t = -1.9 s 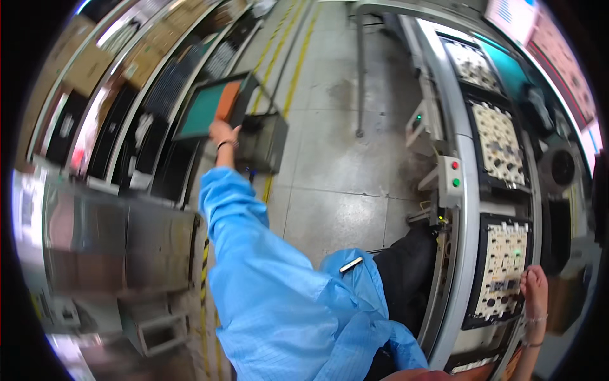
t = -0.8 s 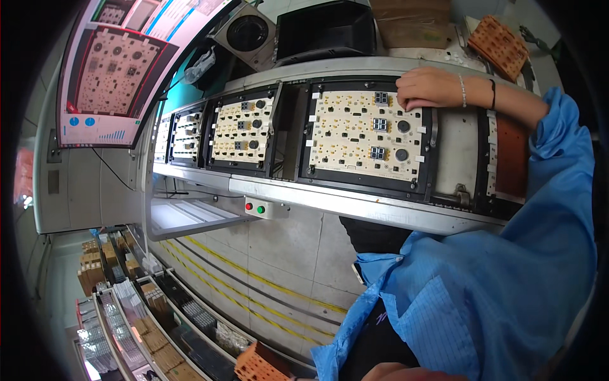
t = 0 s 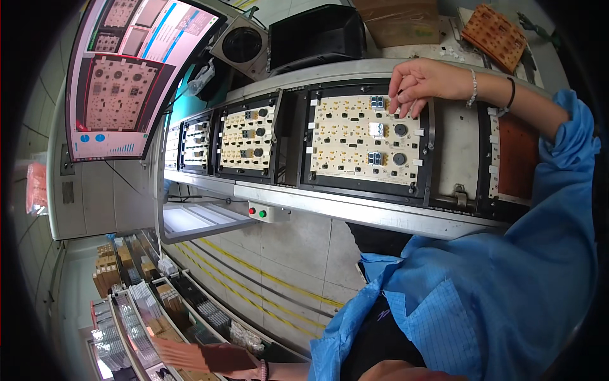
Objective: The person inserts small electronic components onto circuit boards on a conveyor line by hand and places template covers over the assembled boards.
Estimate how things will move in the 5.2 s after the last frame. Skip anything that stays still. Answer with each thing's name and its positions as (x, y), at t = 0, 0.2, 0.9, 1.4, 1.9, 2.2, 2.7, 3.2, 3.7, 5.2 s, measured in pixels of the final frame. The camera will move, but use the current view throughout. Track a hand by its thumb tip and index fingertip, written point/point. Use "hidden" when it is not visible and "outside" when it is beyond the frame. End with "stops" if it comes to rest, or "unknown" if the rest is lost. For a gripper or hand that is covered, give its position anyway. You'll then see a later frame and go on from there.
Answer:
stack of orange template covers: (181, 354) (203, 374) (215, 380) (214, 366) (290, 215) (358, 150) (494, 14) (484, 21) (479, 18) (436, 22)
left hand: outside outside (231, 380)/(221, 378) (208, 353)/(199, 343) (293, 200)/(301, 176) (368, 163)/(366, 122) (327, 164)/(311, 142) (324, 173)/(310, 154) (326, 178)/(315, 156) (306, 178)/(311, 172)
right hand: (399, 94)/(394, 97) (404, 111)/(401, 112) (406, 140)/(399, 131) (384, 120)/(368, 94) (362, 218)/(337, 134) (481, 131)/(453, 93) (517, 9)/(514, 15) (499, 30)/(505, 46) (495, 39)/(497, 50) (302, 27)/(303, 33)

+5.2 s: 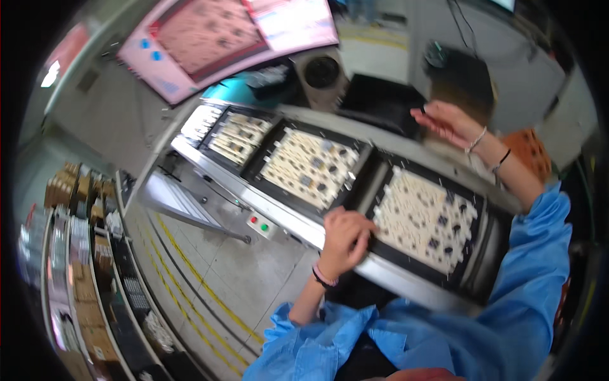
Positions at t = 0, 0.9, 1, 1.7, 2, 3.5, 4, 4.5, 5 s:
orange perforated template cover: hidden hidden hidden hidden hidden hidden (507, 139) (503, 144) (433, 188)
left hand: (365, 232)/(374, 229) (354, 224)/(362, 222) (352, 224)/(359, 220) (392, 216)/(397, 188) (396, 199)/(397, 168) (429, 265)/(440, 232) (402, 256)/(414, 218) (378, 241)/(386, 217) (373, 241)/(383, 212)
right hand: (429, 106)/(423, 110) (456, 259)/(454, 257) (455, 260)/(453, 257) (482, 232)/(474, 212) (486, 229)/(474, 209) (467, 220)/(455, 201) (516, 159)/(506, 137) (529, 171)/(519, 144) (465, 188)/(462, 183)

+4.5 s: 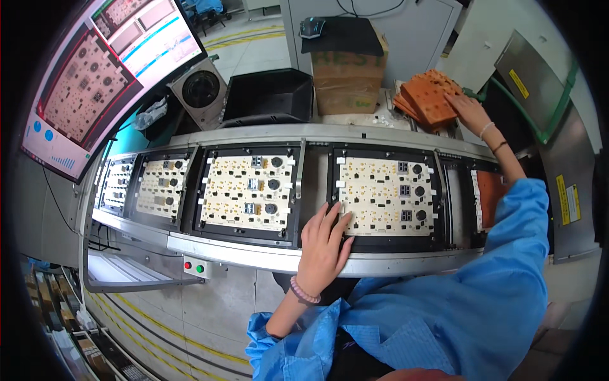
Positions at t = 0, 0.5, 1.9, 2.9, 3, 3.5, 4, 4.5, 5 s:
orange perforated template cover: (433, 97) (398, 186) (389, 194) stops
left hand: (350, 239)/(348, 214) (344, 241)/(343, 210) (346, 254)/(352, 223) (312, 254)/(313, 237) (303, 254)/(307, 238) (281, 238)/(284, 226) (282, 240)/(284, 228) (277, 239)/(283, 226) (225, 214)/(237, 204)
right hand: (462, 112)/(446, 91) (413, 153)/(408, 150) (434, 141)/(435, 136) (338, 145)/(348, 141) (290, 119)/(294, 115) (251, 123)/(247, 124) (256, 109)/(253, 109) (234, 103)/(239, 103) (251, 210)/(236, 214)

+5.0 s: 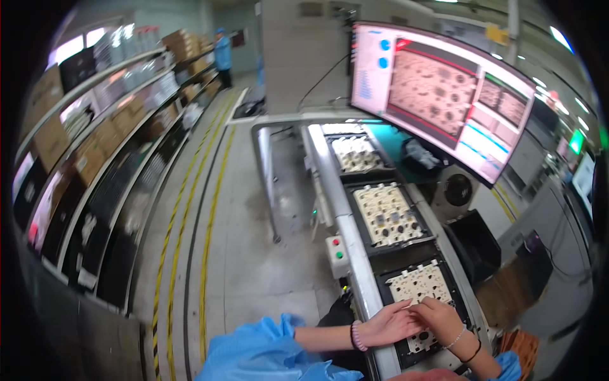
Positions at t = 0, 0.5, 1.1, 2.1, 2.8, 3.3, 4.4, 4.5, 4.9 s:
left hand: (409, 300)/(424, 309) (415, 309)/(432, 312) (402, 323)/(409, 321) (411, 341)/(417, 338) (418, 345)/(419, 339) outside (409, 370)/(435, 374) outside (389, 376)/(413, 379)
right hand: (420, 319)/(413, 309) (446, 314)/(447, 308) (453, 326)/(456, 324) (467, 315)/(464, 310) (451, 326)/(453, 325) (442, 331)/(444, 328) (451, 332)/(453, 326) stops

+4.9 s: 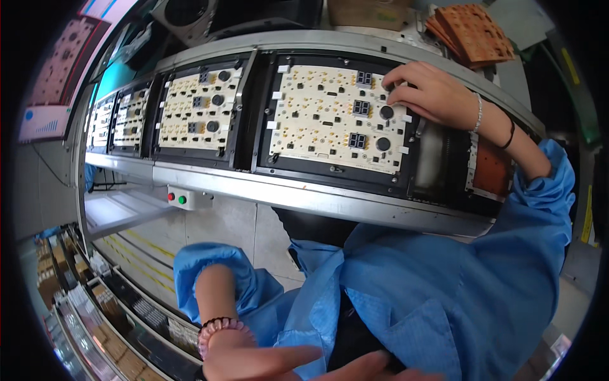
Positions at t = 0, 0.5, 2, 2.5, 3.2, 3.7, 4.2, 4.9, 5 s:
left hand: outside/(403, 378) (398, 355)/(419, 337) (400, 376)/(407, 348) (289, 92)/(289, 62) (294, 130)/(285, 90) (288, 160)/(282, 118) (368, 165)/(367, 129) (321, 171)/(311, 130) (315, 170)/(309, 134)
right hand: (404, 102)/(398, 99) (417, 94)/(405, 92) (423, 84)/(410, 78) (445, 113)/(417, 92) (433, 142)/(408, 122) (423, 172)/(405, 155) (395, 134)/(377, 105) (479, 46)/(463, 19) (477, 42)/(463, 20)

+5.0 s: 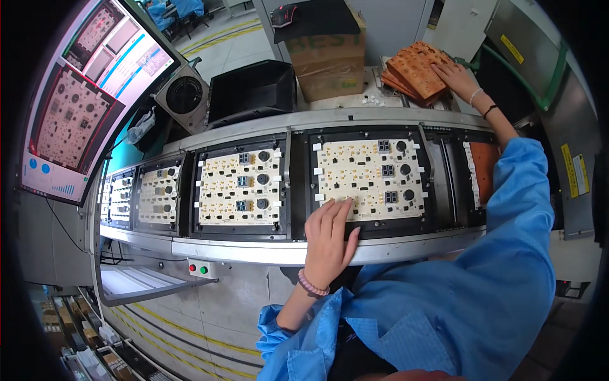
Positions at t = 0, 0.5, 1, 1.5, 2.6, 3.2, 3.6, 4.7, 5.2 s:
orange perforated template cover: (421, 69) (385, 156) (368, 168) (366, 171) (487, 188) stops
left hand: (356, 230)/(348, 200) (343, 226)/(327, 195) (340, 231)/(335, 202) (341, 232)/(338, 202) (334, 237)/(330, 219) (292, 225)/(292, 209) (276, 223)/(279, 210) (252, 210)/(259, 189) (277, 225)/(276, 215)
right hand: (449, 80)/(434, 64) (397, 118)/(394, 116) (392, 146)/(377, 136) (403, 136)/(393, 121) (335, 124)/(338, 125) (258, 110)/(262, 110) (258, 99)/(252, 102) (258, 156)/(244, 150) (267, 144)/(257, 148)

